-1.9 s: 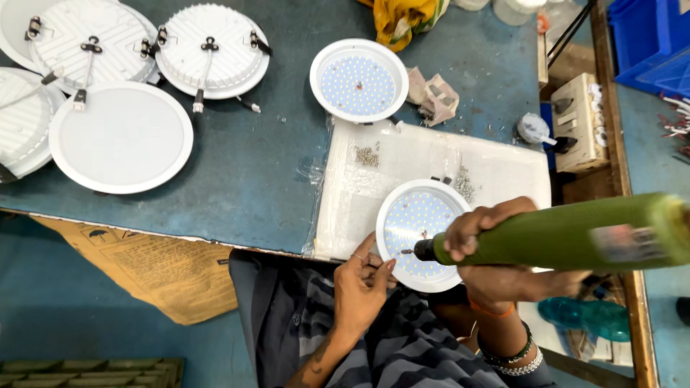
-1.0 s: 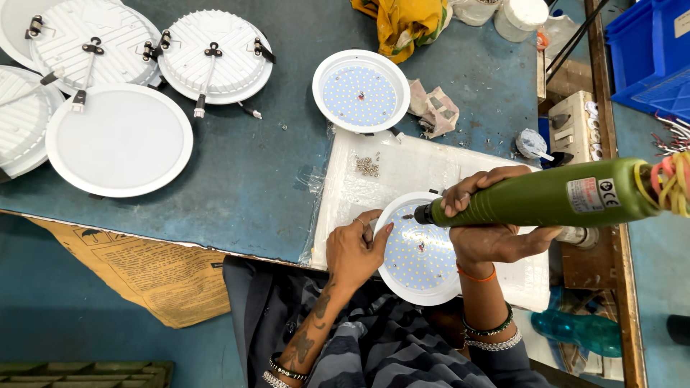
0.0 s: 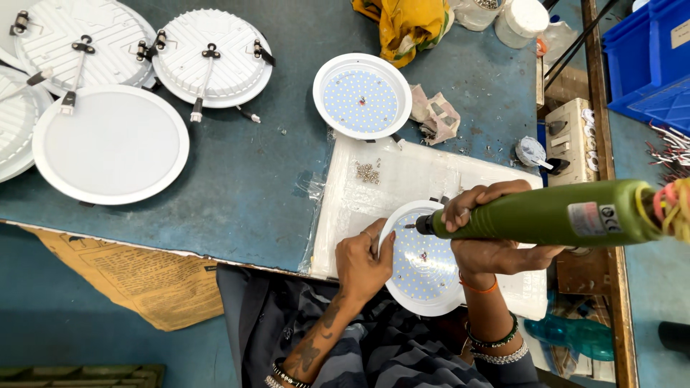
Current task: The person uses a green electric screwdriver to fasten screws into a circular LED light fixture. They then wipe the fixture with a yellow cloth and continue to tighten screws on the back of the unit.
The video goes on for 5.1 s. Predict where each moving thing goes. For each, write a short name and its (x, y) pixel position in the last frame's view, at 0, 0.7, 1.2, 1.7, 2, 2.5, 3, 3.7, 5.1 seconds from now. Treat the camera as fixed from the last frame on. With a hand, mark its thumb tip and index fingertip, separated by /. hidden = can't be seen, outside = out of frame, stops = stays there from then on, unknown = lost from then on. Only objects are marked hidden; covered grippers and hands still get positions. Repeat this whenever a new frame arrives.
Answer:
green electric screwdriver: (539, 216) (543, 209) (538, 227) (554, 238) (583, 248) (585, 240) (583, 234) (572, 219) (615, 246)
round white LED light fixture: (425, 258) (430, 262) (423, 247) (436, 269) (436, 268) (433, 260) (434, 258) (436, 258) (445, 273)
left hand: (392, 233)/(393, 220) (394, 243)/(392, 230) (387, 247)/(383, 232) (397, 248)/(392, 237) (399, 249)/(392, 235) (394, 247)/(388, 234) (393, 249)/(392, 236) (398, 245)/(393, 232) (407, 252)/(404, 232)
right hand: (566, 258)/(486, 207) (564, 247)/(497, 207) (538, 194)/(519, 212) (596, 271)/(529, 233) (643, 294)/(548, 239) (644, 279)/(552, 229) (642, 267)/(547, 224) (624, 259)/(543, 220) (637, 285)/(554, 230)

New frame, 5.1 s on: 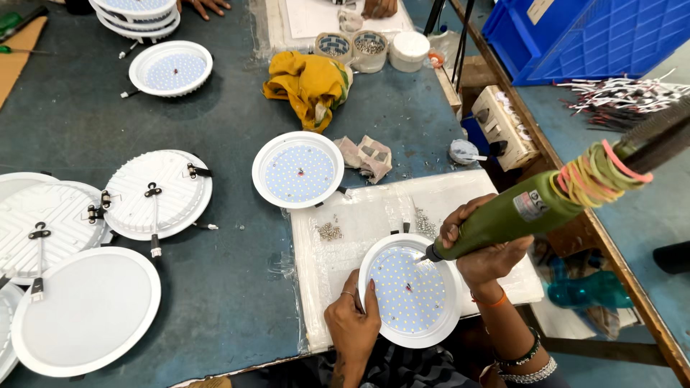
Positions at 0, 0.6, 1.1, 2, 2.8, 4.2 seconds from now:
green electric screwdriver: (512, 213) (529, 212) (552, 266) (541, 268) (544, 282) (570, 224)
right hand: (535, 241)/(469, 217) (568, 238)/(489, 215) (596, 298)/(501, 266) (583, 296)/(491, 269) (578, 317)/(486, 279) (626, 251)/(531, 238)

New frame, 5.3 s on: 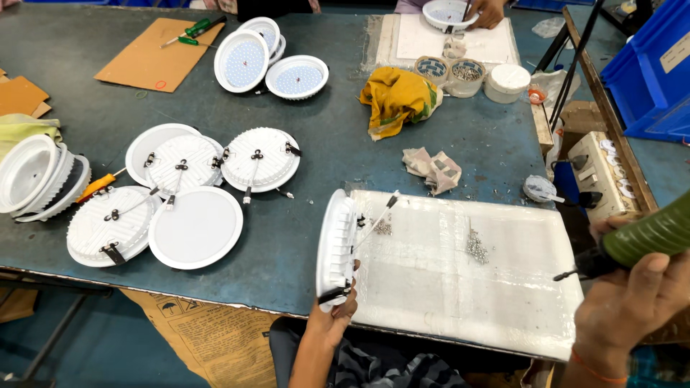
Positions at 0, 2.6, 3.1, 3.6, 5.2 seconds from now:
round white LED light fixture: (337, 248) outside outside outside hidden
left hand: (343, 274)/(358, 264) (356, 192)/(361, 188) (355, 198)/(360, 195) (356, 200)/(360, 196) (339, 139)/(341, 137)

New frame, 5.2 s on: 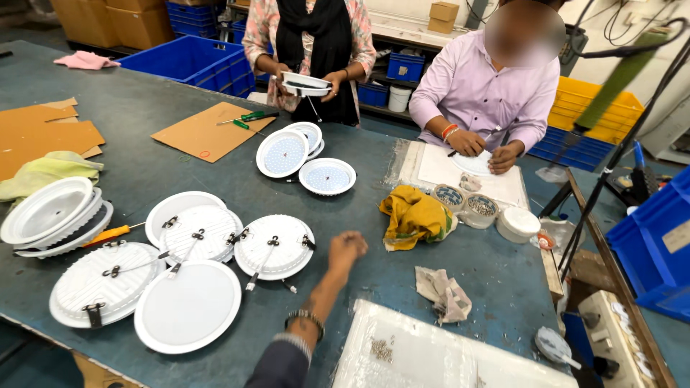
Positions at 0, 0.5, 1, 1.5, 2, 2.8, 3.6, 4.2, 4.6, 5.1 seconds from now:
round white LED light fixture: (327, 177) (337, 181) (387, 213) outside outside outside outside outside outside outside
left hand: (361, 238)/(363, 236) (337, 196)/(338, 201) (373, 234)/(376, 230) outside outside/(406, 387) outside outside stops

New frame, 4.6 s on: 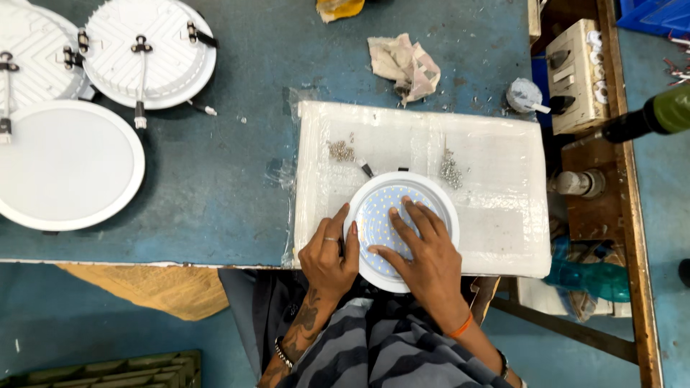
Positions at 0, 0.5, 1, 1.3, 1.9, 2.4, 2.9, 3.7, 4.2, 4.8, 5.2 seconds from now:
round white LED light fixture: (401, 231) (403, 230) (401, 230) (398, 230) (405, 230) (371, 239) (382, 252) (397, 248) (391, 247) stops
left hand: (352, 224)/(346, 204) (353, 225)/(347, 205) (352, 225)/(346, 205) (352, 225)/(343, 204) (382, 291)/(372, 272) (306, 221)/(300, 192) (387, 188)/(395, 172) (383, 233)/(384, 211) (381, 262)/(371, 239) (380, 263)/(368, 239) (381, 267)/(367, 243)
right hand: (379, 249)/(392, 213) (391, 270)/(385, 228) (398, 271)/(381, 235) (437, 206)/(443, 182) (448, 200)/(455, 190) (453, 287)/(450, 256) (429, 296)/(423, 268) (408, 272)/(420, 238) (406, 273)/(416, 238) (405, 265)/(411, 231) (400, 257)/(407, 226)

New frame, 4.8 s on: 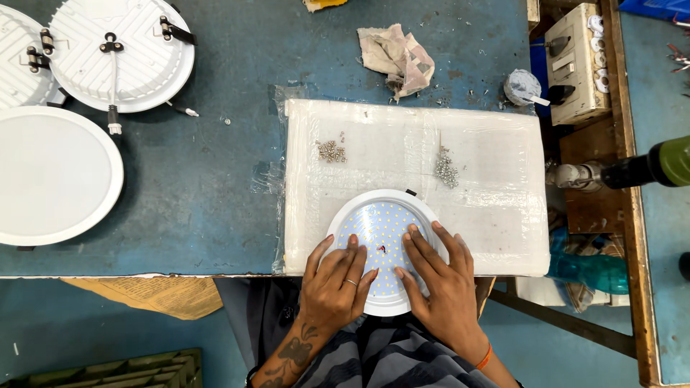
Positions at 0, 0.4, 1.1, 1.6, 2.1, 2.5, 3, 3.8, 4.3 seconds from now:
right hand: (400, 271)/(406, 236) (395, 263)/(401, 231) (400, 286)/(408, 250) (399, 276)/(406, 246) (410, 273)/(409, 251) stops

